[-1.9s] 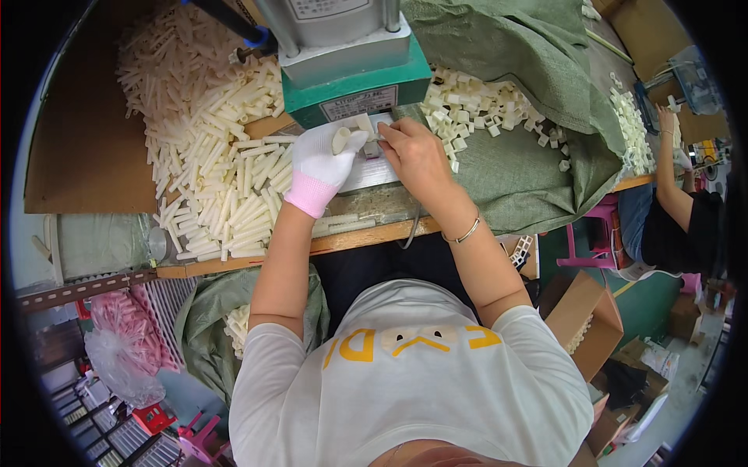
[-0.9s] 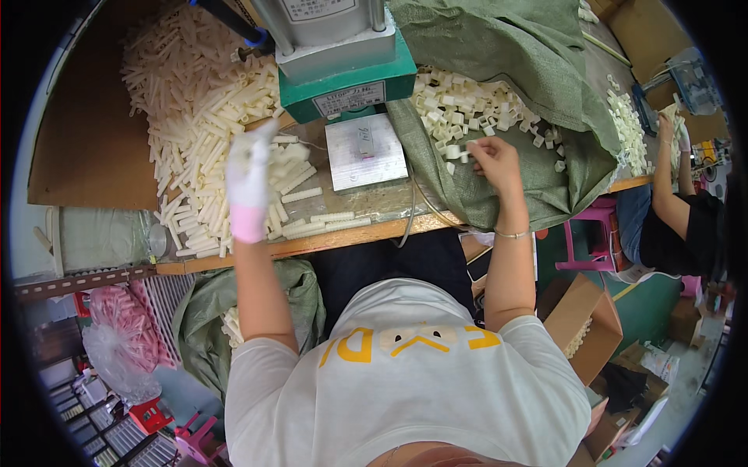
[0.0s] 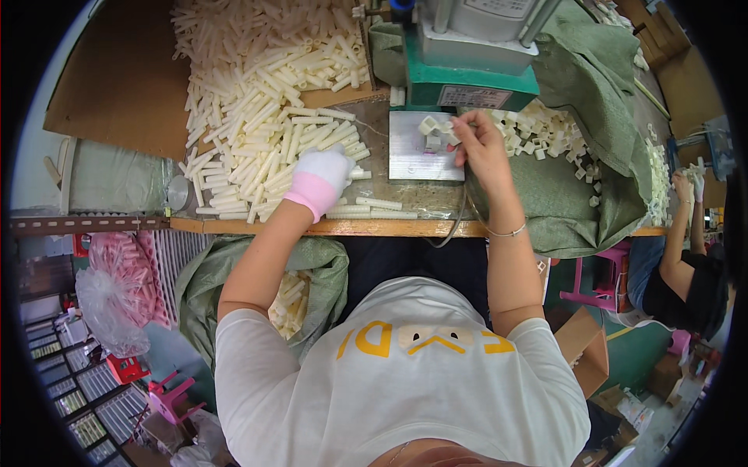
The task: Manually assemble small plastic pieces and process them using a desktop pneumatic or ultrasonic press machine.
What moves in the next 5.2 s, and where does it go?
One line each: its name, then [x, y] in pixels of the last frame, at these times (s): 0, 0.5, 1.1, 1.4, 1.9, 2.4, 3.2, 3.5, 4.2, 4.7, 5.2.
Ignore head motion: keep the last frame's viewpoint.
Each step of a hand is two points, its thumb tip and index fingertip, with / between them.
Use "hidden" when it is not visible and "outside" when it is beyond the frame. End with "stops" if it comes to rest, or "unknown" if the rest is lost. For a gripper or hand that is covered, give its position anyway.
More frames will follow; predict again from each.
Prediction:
white plastic connector: [439, 128] [425, 130] [426, 130] [421, 126] [424, 129] [425, 128] [430, 127] [428, 126] [436, 131] hidden hidden
cream plastic tubes: [357, 148] [385, 117] [391, 118] [391, 128] [404, 130] [396, 117] [408, 121] [411, 119] [406, 121] hidden hidden
white plastic connector: hidden hidden hidden hidden hidden hidden hidden hidden hidden [550, 160] [496, 142]
left hand: [344, 179]/[341, 174] [424, 120]/[420, 109] [413, 120]/[416, 106] [401, 129]/[404, 115] [399, 125]/[421, 114] [422, 120]/[419, 107] [433, 125]/[429, 120] [432, 129]/[425, 115] [427, 125]/[417, 122] [252, 295]/[243, 285] [345, 169]/[337, 165]
right hand: [454, 120]/[455, 126] [433, 123]/[444, 127] [433, 124]/[447, 129] [433, 123]/[448, 129] [431, 123]/[447, 129] [433, 123]/[449, 130] [434, 124]/[449, 129] [433, 124]/[449, 129] [556, 158]/[557, 157] [545, 174]/[553, 166] [510, 157]/[510, 142]

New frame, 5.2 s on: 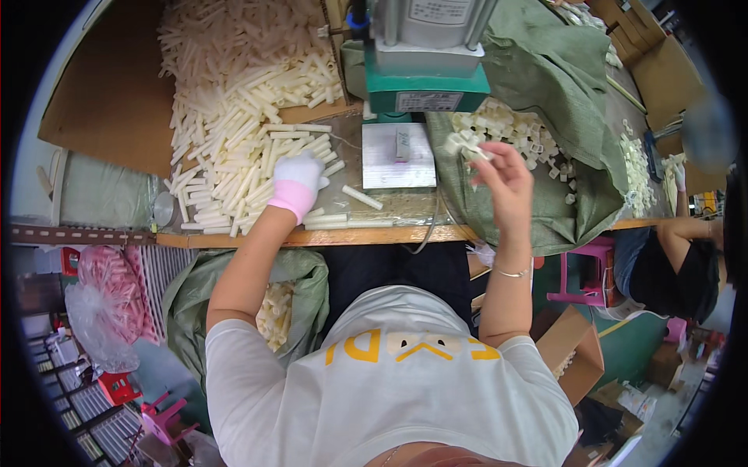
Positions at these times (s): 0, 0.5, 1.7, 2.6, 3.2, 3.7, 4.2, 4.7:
white plastic connector: [467, 146] [407, 138] hidden hidden hidden hidden hidden hidden
white plastic connector: hidden hidden [507, 158] [402, 142] [411, 140] hidden hidden hidden
cream plastic tubes: hidden hidden hidden [346, 125] [383, 133] hidden hidden hidden
white plastic connector: hidden hidden hidden hidden hidden [527, 178] [447, 136] [404, 139]
cream plastic tubes: hidden hidden hidden hidden hidden hidden [324, 144] [345, 125]
left hand: [324, 181]/[317, 177] [397, 134]/[390, 126] [270, 133]/[276, 130] [382, 129]/[376, 131] [405, 140]/[392, 132] [269, 115]/[274, 110] [313, 159]/[322, 157] [375, 124]/[377, 113]
right hand: [481, 159]/[481, 145] [419, 148]/[420, 132] [515, 171]/[514, 163] [417, 136]/[419, 142] [506, 148]/[509, 144] [528, 180]/[534, 176] [460, 150]/[460, 133] [422, 148]/[423, 132]

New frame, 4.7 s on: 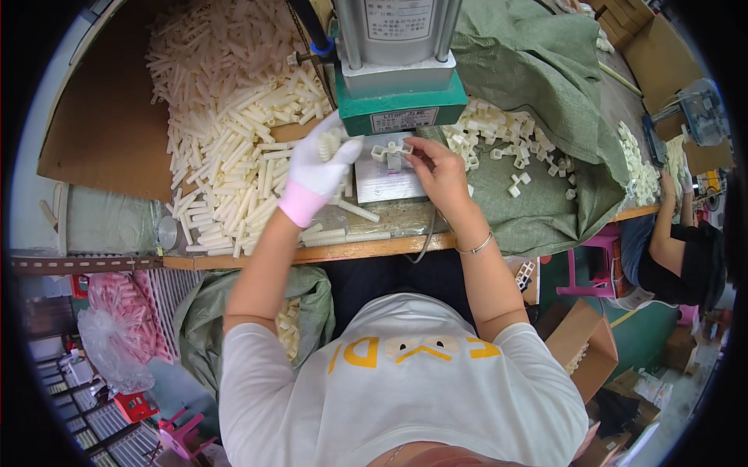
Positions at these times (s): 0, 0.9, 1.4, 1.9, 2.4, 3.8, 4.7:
cream plastic tubes: [330, 145] [367, 149] hidden hidden hidden hidden hidden
white plastic connector: [519, 183] [519, 183] [517, 189] [435, 149] [400, 149] hidden hidden
white plastic connector: hidden hidden hidden hidden hidden [444, 148] [395, 147]
cream plastic tubes: hidden hidden hidden hidden hidden [311, 187] [369, 141]
left hand: [359, 141]/[361, 129] [387, 148]/[376, 142] [256, 310]/[249, 304] [344, 176]/[333, 169] [391, 143]/[380, 134] [312, 181]/[310, 183] [393, 145]/[386, 138]
right hand: [411, 158]/[410, 142] [525, 174]/[530, 167] [525, 191]/[529, 182] [447, 161]/[454, 142] [410, 159]/[410, 146] [452, 158]/[450, 141] [419, 159]/[407, 149]

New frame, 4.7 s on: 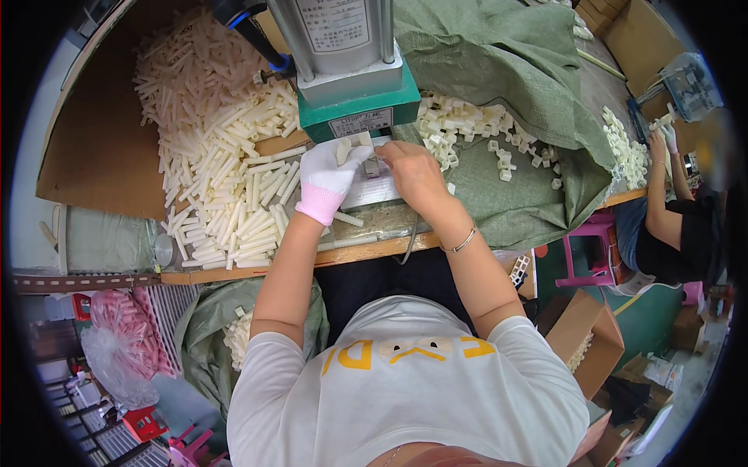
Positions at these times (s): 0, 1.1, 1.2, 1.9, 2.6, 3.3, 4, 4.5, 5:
white plastic connector: hidden [476, 144] [463, 146] [366, 159] [369, 156] hidden hidden hidden hidden
cream plastic tubes: hidden [252, 170] [256, 168] [299, 149] [345, 150] hidden hidden hidden hidden
white plastic connector: hidden hidden hidden [491, 163] [491, 163] [497, 164] [385, 149] [369, 157] [375, 155]
cream plastic tubes: hidden hidden hidden hidden hidden hidden [312, 208] [333, 154] [351, 147]
left hand: [368, 150]/[362, 145] [257, 167]/[261, 163] [259, 164]/[264, 159] [303, 163]/[291, 162] [364, 156]/[356, 141] [263, 287]/[254, 286] [313, 220]/[308, 215] [351, 158]/[348, 147] [365, 146]/[357, 137]
right hand: [396, 162]/[384, 153] [488, 161]/[493, 152] [473, 161]/[477, 149] [385, 165]/[385, 151] [388, 165]/[386, 150] [499, 174]/[506, 171] [402, 158]/[404, 143] [389, 163]/[383, 149] [385, 166]/[379, 150]

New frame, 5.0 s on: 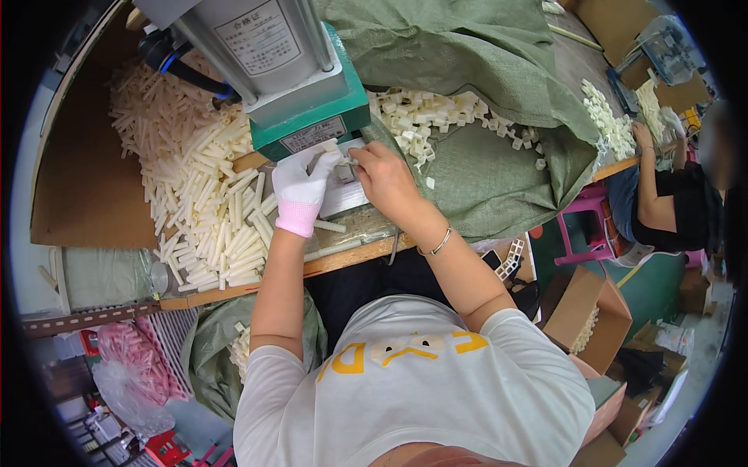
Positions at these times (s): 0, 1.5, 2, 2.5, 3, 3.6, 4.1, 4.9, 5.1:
white plastic connector: hidden [482, 184] [462, 151] [343, 165] [350, 161] [344, 160] hidden hidden hidden
cream plastic tubes: hidden [262, 179] [257, 181] [287, 178] [315, 163] [316, 164] hidden hidden hidden
white plastic connector: hidden hidden [451, 184] [451, 184] [451, 184] [451, 184] [457, 189] [337, 160] [344, 154]
cream plastic tubes: hidden hidden hidden hidden hidden hidden hidden [281, 167] [315, 157]
left hand: [336, 151]/[328, 143] [254, 182]/[253, 175] [270, 195]/[265, 186] [312, 170]/[309, 164] [338, 162]/[333, 154] [343, 159]/[333, 163] [244, 195]/[246, 194] [312, 159]/[312, 158] [334, 151]/[330, 149]
right hand: [361, 168]/[353, 153] [481, 189]/[484, 176] [468, 168]/[468, 156] [363, 161]/[356, 154] [363, 168]/[362, 153] [455, 168]/[453, 153] [471, 187]/[472, 170] [362, 162]/[362, 147] [362, 165]/[361, 149]

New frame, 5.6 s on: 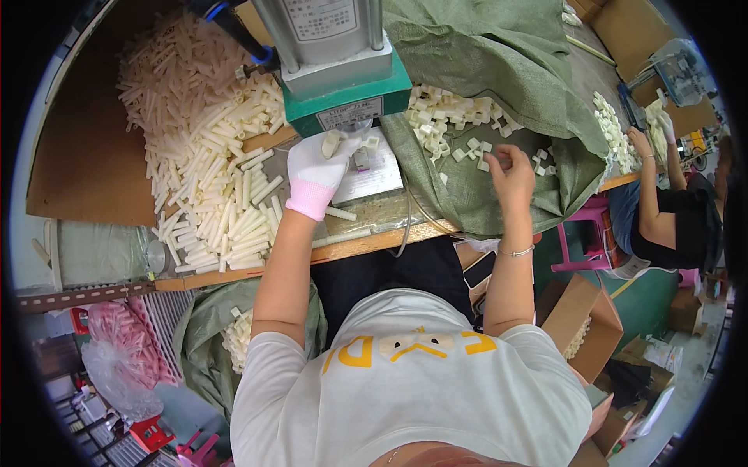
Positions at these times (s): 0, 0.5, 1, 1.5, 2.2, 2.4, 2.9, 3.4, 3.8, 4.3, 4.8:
white plastic connector: hidden [502, 151] [410, 148] [365, 150] [371, 147] [367, 147] hidden hidden hidden hidden hidden
cream plastic tubes: hidden hidden hidden [283, 134] [344, 138] [338, 148] hidden hidden hidden hidden hidden
white plastic connector: hidden hidden hidden [467, 151] [467, 151] [471, 154] [479, 160] [369, 144] stops
cream plastic tubes: hidden hidden hidden hidden hidden hidden hidden [297, 147] [279, 138] [333, 145] [334, 146]
left hand: [356, 141]/[349, 142] [247, 304]/[238, 293] [265, 159]/[264, 153] [289, 146]/[285, 138] [363, 142]/[352, 132] [363, 147]/[346, 140] [272, 138]/[275, 141] [291, 158]/[288, 157] [320, 138]/[315, 125] [359, 142]/[354, 134] [358, 143]/[353, 140]
right hand: [485, 156]/[494, 149] [495, 162]/[504, 153] [419, 163]/[415, 143] [381, 155]/[381, 139] [385, 156]/[382, 139] [457, 141]/[460, 123] [490, 168]/[489, 156] [391, 137]/[388, 138] [376, 142]/[376, 145] stops

